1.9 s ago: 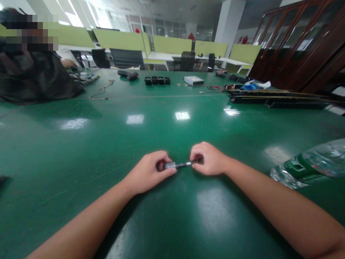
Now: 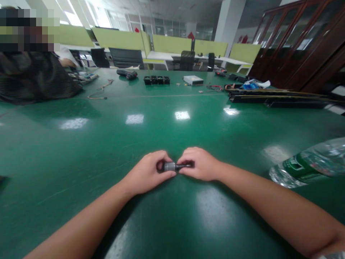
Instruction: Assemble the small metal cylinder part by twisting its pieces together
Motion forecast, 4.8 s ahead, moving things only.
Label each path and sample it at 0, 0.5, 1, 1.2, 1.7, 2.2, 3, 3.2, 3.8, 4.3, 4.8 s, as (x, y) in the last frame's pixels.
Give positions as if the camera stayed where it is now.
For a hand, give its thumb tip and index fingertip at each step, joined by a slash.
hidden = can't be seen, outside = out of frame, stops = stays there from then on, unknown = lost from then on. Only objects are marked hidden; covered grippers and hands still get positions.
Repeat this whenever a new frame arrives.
small black metal sleeve: (187, 165) (187, 164) (188, 164) (190, 163) (192, 161) (197, 155) (190, 162) (187, 163) stops
right hand: (181, 172)/(178, 168) (181, 171)/(180, 168) (182, 170)/(182, 167) (184, 170)/(184, 166) (188, 168)/(188, 166) (192, 162)/(194, 160) (185, 170)/(181, 163) (182, 169)/(179, 166) (180, 171)/(177, 167) stops

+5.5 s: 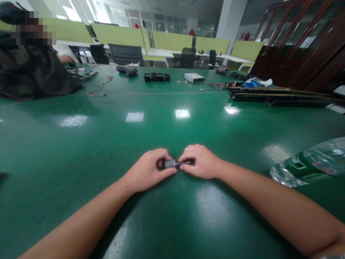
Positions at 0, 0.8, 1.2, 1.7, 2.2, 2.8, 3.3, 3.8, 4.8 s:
small black metal sleeve: (187, 162) (188, 161) (191, 160) (198, 154) (198, 154) (194, 157) (188, 162) stops
right hand: (181, 167)/(178, 166) (182, 168)/(181, 165) (185, 166)/(185, 165) (193, 161)/(193, 160) (193, 162)/(194, 161) (188, 165)/(187, 162) (182, 167)/(179, 164) (180, 169)/(177, 166) (181, 171)/(180, 166)

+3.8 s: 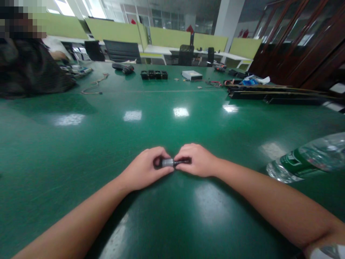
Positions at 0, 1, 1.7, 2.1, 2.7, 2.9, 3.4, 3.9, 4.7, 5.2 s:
small black metal sleeve: (183, 161) (184, 162) (185, 161) (189, 158) (197, 149) (196, 153) (188, 159) (185, 160) stops
right hand: (177, 168)/(174, 164) (178, 169)/(177, 164) (180, 167)/(180, 164) (183, 165)/(185, 164) (192, 156)/(193, 155) (191, 160)/(192, 158) (183, 167)/(176, 160) (180, 165)/(176, 163) stops

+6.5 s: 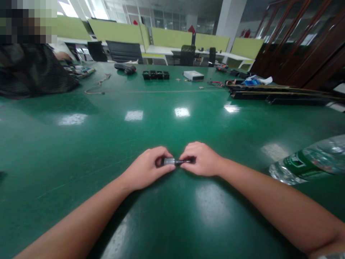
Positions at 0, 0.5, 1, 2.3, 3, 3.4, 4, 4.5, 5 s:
right hand: (183, 166)/(180, 164) (186, 165)/(185, 163) (188, 164)/(188, 163) (184, 169)/(179, 163) (181, 167)/(176, 162) (180, 166)/(177, 164) (181, 166)/(178, 164) (183, 166)/(182, 165) (183, 167)/(184, 164)

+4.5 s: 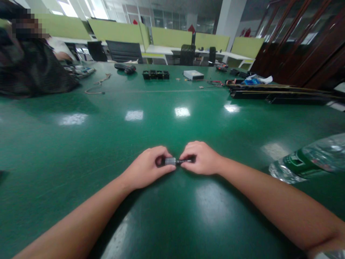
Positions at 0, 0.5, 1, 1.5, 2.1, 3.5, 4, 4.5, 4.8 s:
gray metal cylinder with narrow shaft: (171, 161) (171, 161) (170, 160) (169, 160) (169, 160) (170, 162) (171, 162) (170, 161) (165, 166)
small black metal sleeve: (188, 160) (189, 159) (193, 157) (194, 156) (197, 152) (186, 161) (185, 161) (185, 159) (179, 163)
left hand: (175, 166)/(170, 163) (175, 166)/(169, 164) (175, 165)/(169, 163) (173, 165)/(168, 163) (174, 166)/(168, 163) (174, 169)/(171, 162) (175, 168)/(170, 163) (176, 167)/(171, 163) (170, 171)/(166, 166)
right hand: (183, 165)/(182, 164) (183, 166)/(184, 163) (187, 164)/(189, 162) (189, 163)/(191, 161) (192, 160)/(193, 158) (181, 167)/(177, 163) (182, 167)/(178, 164) (182, 164)/(177, 162) (176, 168)/(171, 165)

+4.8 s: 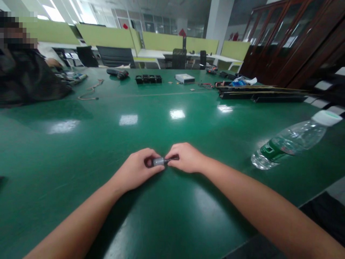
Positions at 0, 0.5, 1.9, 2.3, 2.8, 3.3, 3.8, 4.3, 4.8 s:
small black metal sleeve: (172, 159) (174, 159) (173, 157) (174, 157) (177, 156) (180, 155) (187, 150) (184, 153) (176, 156)
right hand: (169, 163)/(165, 162) (169, 163)/(165, 160) (169, 162)/(166, 159) (169, 161)/(167, 159) (173, 160)/(169, 159) (175, 159)/(172, 158) (184, 154)/(180, 153) (178, 158)/(174, 156) (169, 160)/(168, 158)

